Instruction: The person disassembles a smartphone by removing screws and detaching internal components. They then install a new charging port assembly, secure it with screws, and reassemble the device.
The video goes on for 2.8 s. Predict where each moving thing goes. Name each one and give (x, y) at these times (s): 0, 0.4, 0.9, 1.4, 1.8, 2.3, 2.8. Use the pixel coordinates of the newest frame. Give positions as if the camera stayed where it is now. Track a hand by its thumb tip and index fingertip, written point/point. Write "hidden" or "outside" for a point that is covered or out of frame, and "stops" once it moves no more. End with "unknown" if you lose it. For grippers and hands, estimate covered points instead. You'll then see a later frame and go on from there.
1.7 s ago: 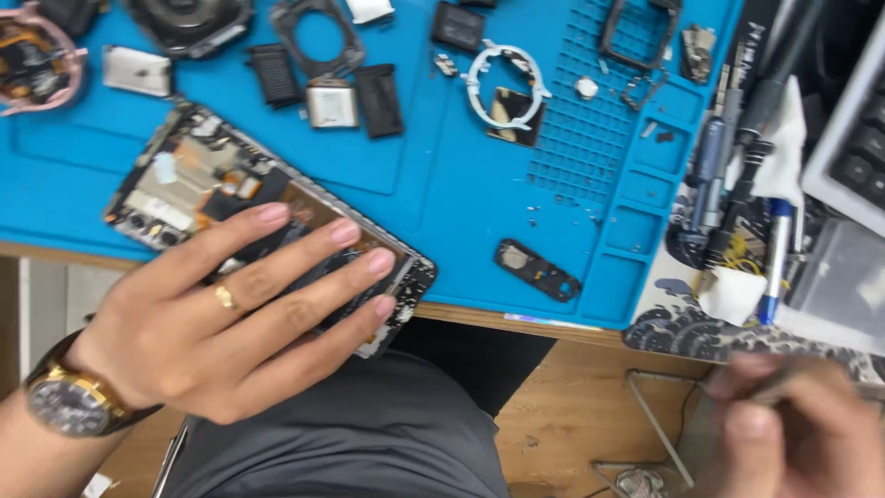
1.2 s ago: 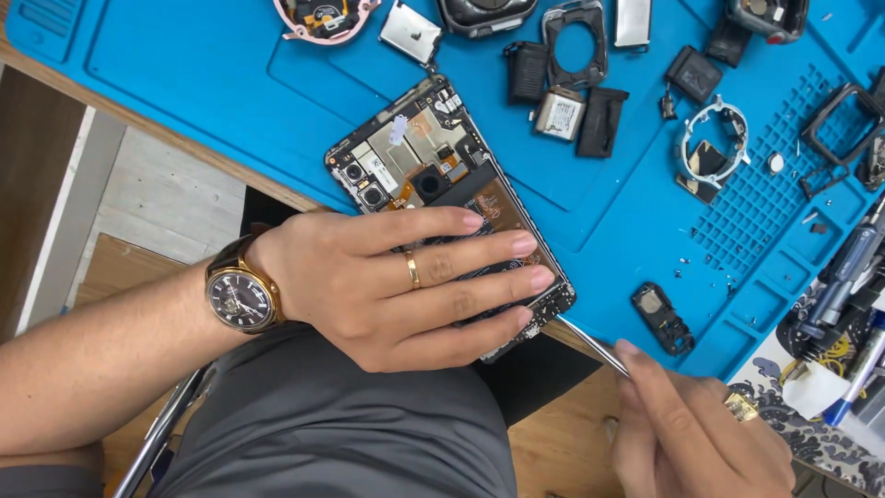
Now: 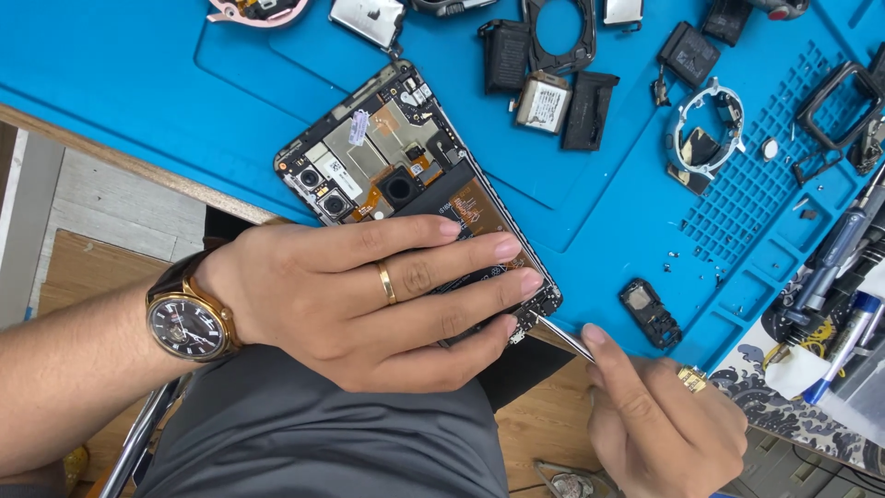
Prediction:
opened smartphone: (418, 214) (419, 210) (423, 209) (417, 215) (421, 218) (451, 215) (492, 232)
metal tweezers: (584, 353) (596, 358) (606, 471) (515, 436) outside (776, 450) outside
small black charging port board: (535, 307) (538, 307) (543, 303) (538, 310) (710, 409) (754, 362) (717, 353)
left hand: (482, 371)/(515, 324) (479, 379)/(519, 318) (476, 368)/(525, 311) (464, 369)/(522, 309) (489, 383)/(542, 317) (469, 404)/(551, 331) (527, 378)/(580, 313)
right hand: (617, 351)/(598, 332) (613, 361)/(603, 336) (564, 404)/(594, 388) (529, 328)/(523, 336) (689, 461)/(722, 412) (770, 372)/(775, 374) (878, 399)/outside

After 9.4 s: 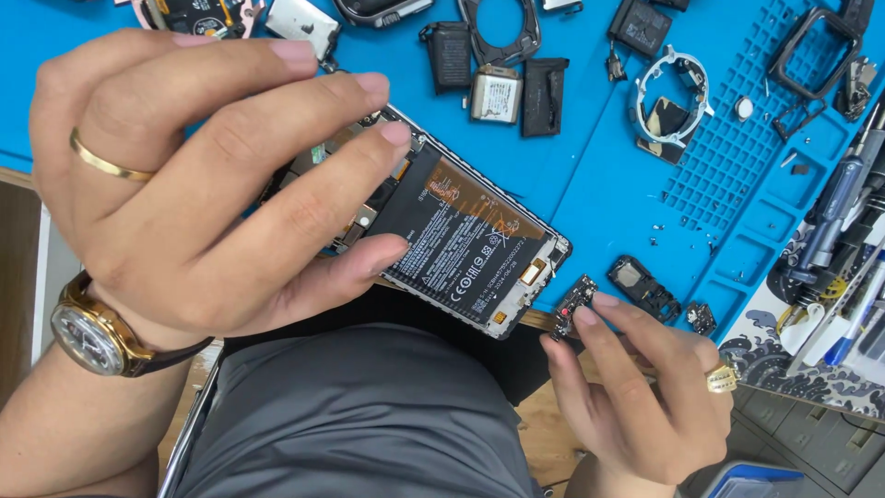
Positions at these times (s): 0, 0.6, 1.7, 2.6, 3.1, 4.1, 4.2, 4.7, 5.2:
charging port board with red dot: (573, 307) (559, 297) (540, 283) (552, 273) (549, 269) (541, 281) stops
left hand: (395, 250)/(390, 129) (385, 246)/(386, 136) (382, 254)/(383, 143) (524, 388)/(546, 280) (513, 346)/(539, 302) (502, 363)/(514, 310) (500, 362)/(514, 310) (508, 362)/(515, 314) (492, 368)/(513, 312)
right hand: (549, 330)/(580, 316) (548, 339)/(563, 333) (530, 327)/(540, 308) (546, 347)/(552, 323) (575, 314)/(567, 291) (545, 336)/(540, 319) (543, 336)/(538, 321) (550, 343)/(540, 325) (557, 327)/(544, 321)

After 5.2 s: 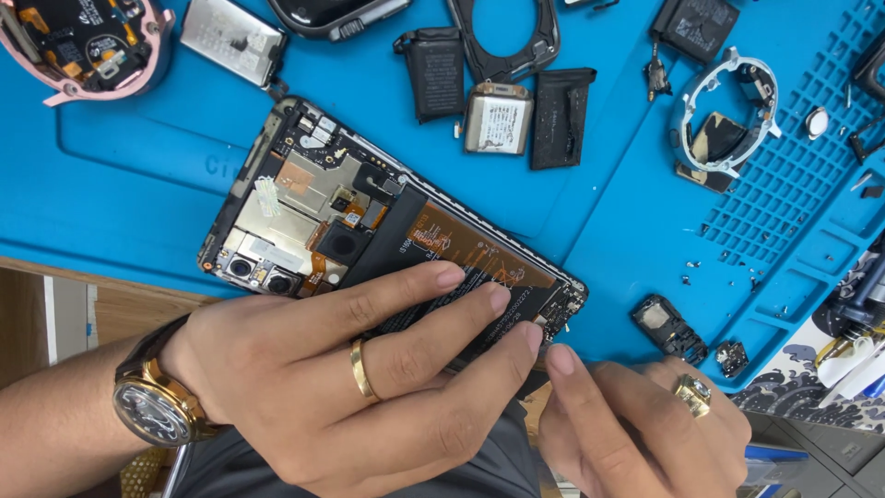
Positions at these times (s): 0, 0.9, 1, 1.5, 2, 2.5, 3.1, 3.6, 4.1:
opened smartphone: (391, 243) (393, 249) (394, 247) (400, 240) (401, 246) stops
charging port board with red dot: (559, 308) (562, 309) (563, 317) (571, 298) (572, 299) (580, 296) (579, 301) (579, 300) hidden
left hand: (490, 451)/(520, 360) (506, 442)/(530, 358) (503, 451)/(520, 362) (535, 348)/(557, 291) (522, 362)/(550, 283) (533, 358)/(550, 290) (559, 364)/(563, 296) (567, 368)/(567, 308) (541, 384)/(554, 305)
right hand: (572, 355)/(557, 352) (541, 346)/(538, 329) (584, 362)/(560, 346) (584, 366)/(607, 342) (573, 343)/(585, 331) (557, 352)/(567, 332) (556, 353)/(559, 355) (547, 357)/(553, 363) (554, 390)/(573, 353)

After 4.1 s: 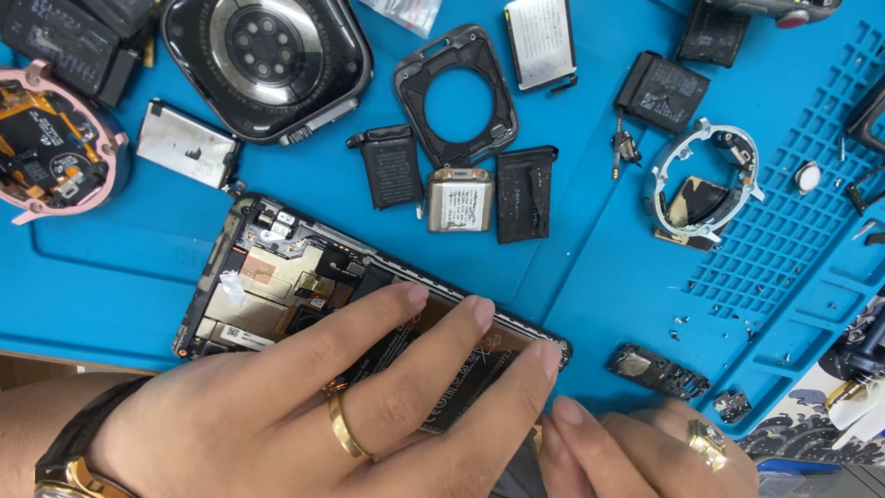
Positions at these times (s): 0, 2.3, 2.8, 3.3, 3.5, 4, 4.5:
opened smartphone: (371, 321) (373, 317) (383, 336) (377, 331) (378, 330) (378, 332) (391, 359)
charging port board with red dot: hidden (561, 353) (541, 362) (543, 359) (548, 358) (549, 359) (547, 371)
left hand: (508, 459)/(522, 377) (496, 458)/(522, 379) (501, 453)/(541, 397) (516, 466)/(542, 396) (520, 486)/(530, 397) (517, 489)/(534, 401) (511, 487)/(544, 407)

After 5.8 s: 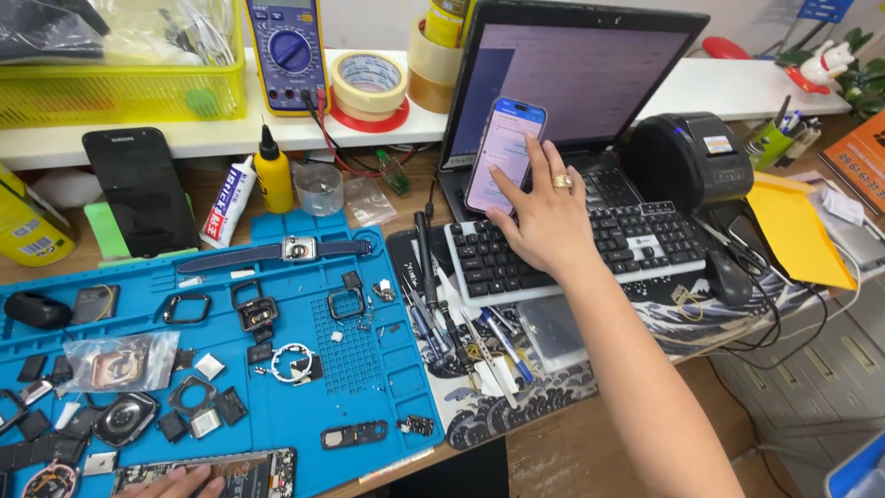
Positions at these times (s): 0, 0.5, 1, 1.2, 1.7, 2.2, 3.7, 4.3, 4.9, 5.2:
opened smartphone: (205, 481) (205, 487) (205, 494) outside (197, 477) (180, 479) (197, 483) stops
small black charging port board: (416, 425) (416, 425) (416, 425) (416, 425) (410, 413) hidden (387, 416) (387, 416) hidden hidden
black loudspeaker module: (354, 434) (354, 434) (354, 434) (354, 434) (354, 434) (362, 434) (391, 444) (393, 448) (390, 442) (380, 448)
right hand: (492, 212)/(495, 171) (529, 231)/(534, 196) (503, 312)/(497, 280) (499, 370)/(495, 355) (402, 414)/(396, 403) (361, 430)/(366, 424) (392, 428)/(401, 416) (396, 436)/(403, 419) (392, 427)/(400, 402) (384, 434)/(389, 407)

